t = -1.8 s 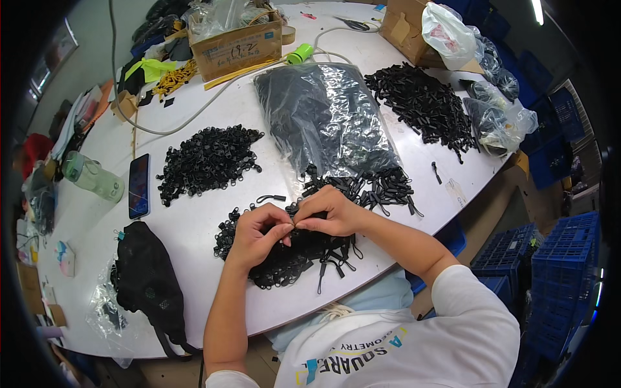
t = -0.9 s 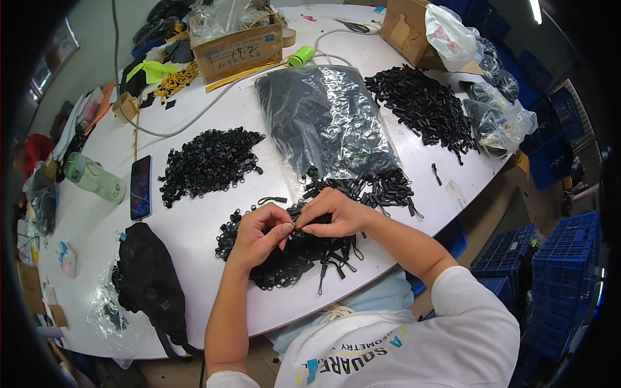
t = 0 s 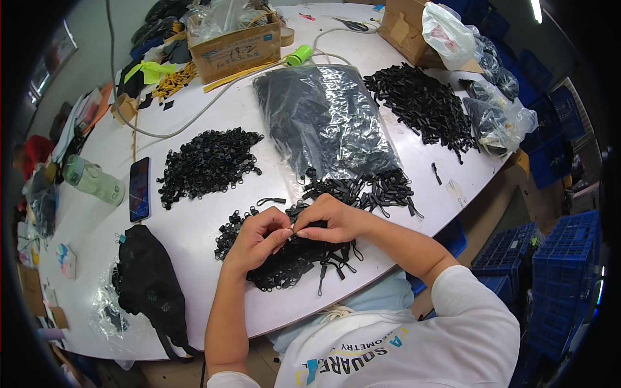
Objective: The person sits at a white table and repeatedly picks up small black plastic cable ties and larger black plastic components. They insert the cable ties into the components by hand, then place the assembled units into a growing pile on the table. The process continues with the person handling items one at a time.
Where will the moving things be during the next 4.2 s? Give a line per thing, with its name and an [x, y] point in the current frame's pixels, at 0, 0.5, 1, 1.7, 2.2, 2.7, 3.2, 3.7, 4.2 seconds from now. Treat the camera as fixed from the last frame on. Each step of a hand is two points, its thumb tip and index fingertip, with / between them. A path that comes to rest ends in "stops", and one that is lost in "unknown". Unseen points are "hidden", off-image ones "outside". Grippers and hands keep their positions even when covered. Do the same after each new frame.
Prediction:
black corded zipper pull: [294, 232] [294, 231] [292, 229] [301, 222] [306, 223] [306, 227] [304, 222] stops
small black plastic clip: [291, 236] hidden hidden hidden [289, 218] [288, 221] [289, 213] [288, 215] [286, 218]
right hand: [302, 236]/[299, 234] [300, 233]/[302, 235] [295, 233]/[300, 238] [295, 229]/[299, 220] [296, 232]/[300, 221] [297, 234]/[298, 222] [295, 230]/[297, 218] stops

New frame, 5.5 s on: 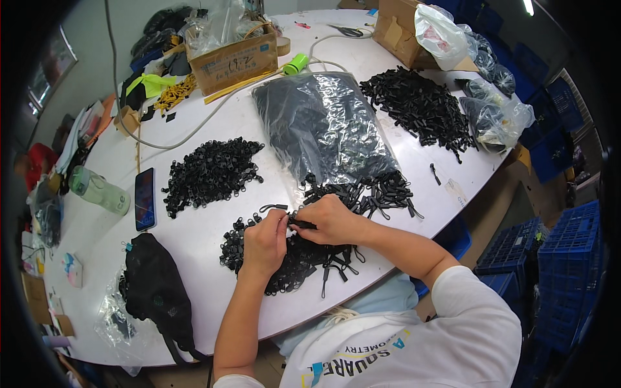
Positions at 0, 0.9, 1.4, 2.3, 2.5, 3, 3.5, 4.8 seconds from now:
left hand: [283, 217]/[283, 216] [284, 220]/[280, 224] [296, 226]/[293, 227] [273, 221]/[268, 227] [272, 221]/[267, 228] [270, 219]/[268, 227] [272, 220]/[271, 226] [271, 229]/[271, 224]
right hand: [298, 231]/[307, 224] [298, 239]/[305, 234] [306, 232]/[314, 226] [301, 243]/[307, 228] [301, 246]/[304, 229] [303, 246]/[303, 230] [302, 244]/[302, 229] [289, 230]/[294, 229]

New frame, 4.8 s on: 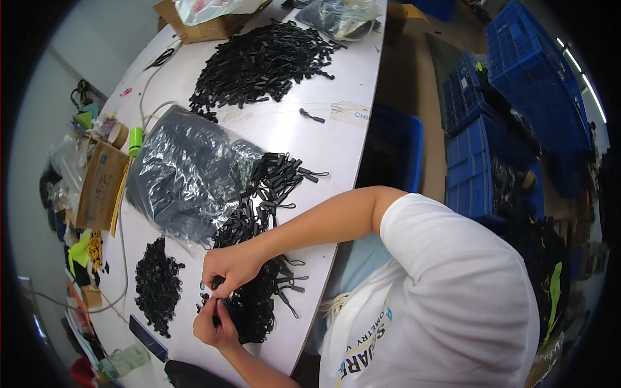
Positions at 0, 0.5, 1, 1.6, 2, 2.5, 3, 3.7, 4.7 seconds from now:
black corded zipper pull: [216, 285] [212, 289] [215, 301] [223, 318] [216, 304] [225, 308] [224, 302] hidden hidden
left hand: [217, 299]/[213, 297] [215, 307]/[208, 311] [223, 323]/[217, 324] [229, 332]/[223, 333] [230, 332]/[225, 336] [227, 324]/[225, 328] [226, 322]/[218, 326] [206, 315]/[204, 322] [200, 325]/[200, 326]
right hand: [221, 297]/[227, 289] [213, 304]/[226, 296] [217, 314]/[231, 306] [221, 332]/[239, 330] [210, 316]/[228, 318] [221, 318]/[234, 311] [222, 312]/[229, 305] [255, 68]/[248, 57] [271, 72]/[268, 68]

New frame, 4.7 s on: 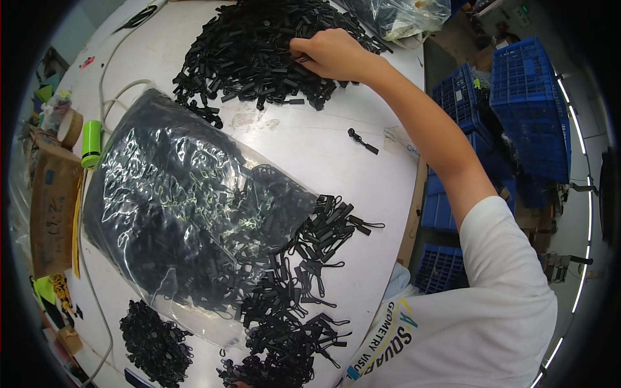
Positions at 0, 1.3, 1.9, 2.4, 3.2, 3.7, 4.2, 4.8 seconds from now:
black corded zipper pull: hidden hidden [237, 369] [248, 358] [241, 358] [237, 363] [240, 361] [235, 357]
left hand: outside [239, 373]/[236, 373] [235, 367]/[234, 367] [245, 362]/[241, 361] [236, 360]/[232, 357] [240, 362]/[231, 363] [242, 360]/[235, 363] [230, 358]/[226, 358]
right hand: [304, 60]/[301, 54] [254, 374]/[227, 368] [246, 367]/[243, 367] [251, 359]/[248, 357] [242, 360]/[248, 358] [241, 367]/[246, 360] [244, 365]/[244, 359] [237, 360]/[242, 352]

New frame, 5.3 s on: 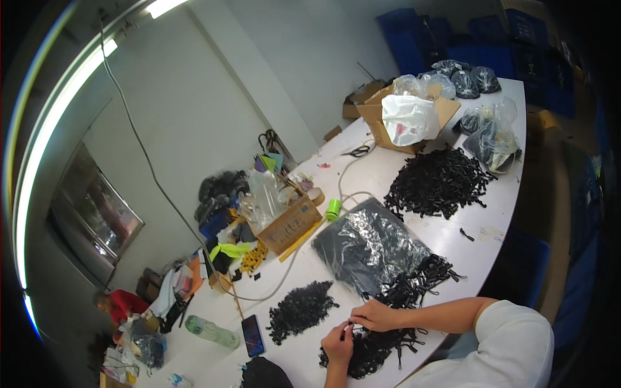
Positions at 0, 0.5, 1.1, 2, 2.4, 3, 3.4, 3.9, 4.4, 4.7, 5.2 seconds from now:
black corded zipper pull: [349, 323] [351, 323] hidden hidden hidden [363, 322] [360, 327] [357, 326] [354, 329] [356, 329] [361, 327]
left hand: [350, 326]/[347, 321] [352, 327]/[349, 324] [360, 332]/[356, 331] [358, 330]/[353, 330] [356, 328]/[353, 326] [366, 327]/[362, 321] [366, 330]/[361, 325] [358, 329]/[354, 324] [354, 332]/[350, 328] [353, 334]/[350, 330] [359, 329]/[354, 330]
right hand: [352, 321]/[356, 320] [350, 328]/[361, 325] [358, 334]/[368, 331] [356, 331]/[365, 328] [361, 325]/[367, 321] [365, 320]/[364, 316] [365, 330]/[361, 324] [362, 327]/[358, 323] [368, 335]/[366, 329] [360, 333]/[360, 323] [371, 332]/[372, 327]

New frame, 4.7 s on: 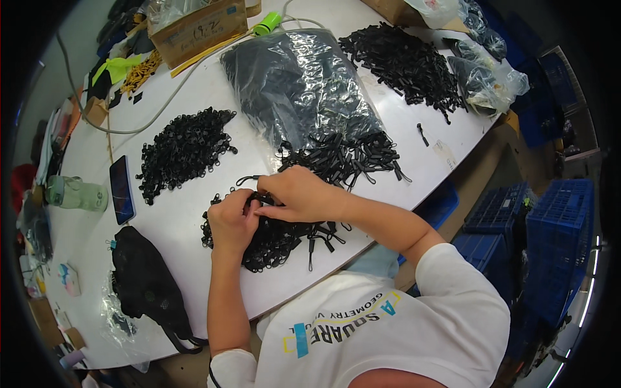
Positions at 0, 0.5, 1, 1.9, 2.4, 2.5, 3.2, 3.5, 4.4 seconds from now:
black corded zipper pull: [260, 198] [266, 195] [256, 189] [262, 183] [267, 177] [268, 180] [268, 180] [268, 184] hidden
left hand: [253, 202]/[250, 195] [263, 196]/[256, 198] [250, 194]/[245, 189] [251, 183]/[247, 184] [249, 182]/[252, 182] [246, 184]/[250, 186] [246, 184]/[240, 194] [248, 184]/[239, 196] [262, 185]/[257, 199]
right hand: [266, 205]/[269, 191] [281, 208]/[283, 200] [264, 206]/[258, 188] [276, 190]/[268, 185] [270, 181]/[273, 179] [272, 184]/[272, 181] [270, 186]/[273, 179] [269, 189]/[270, 182] [280, 205]/[282, 203]

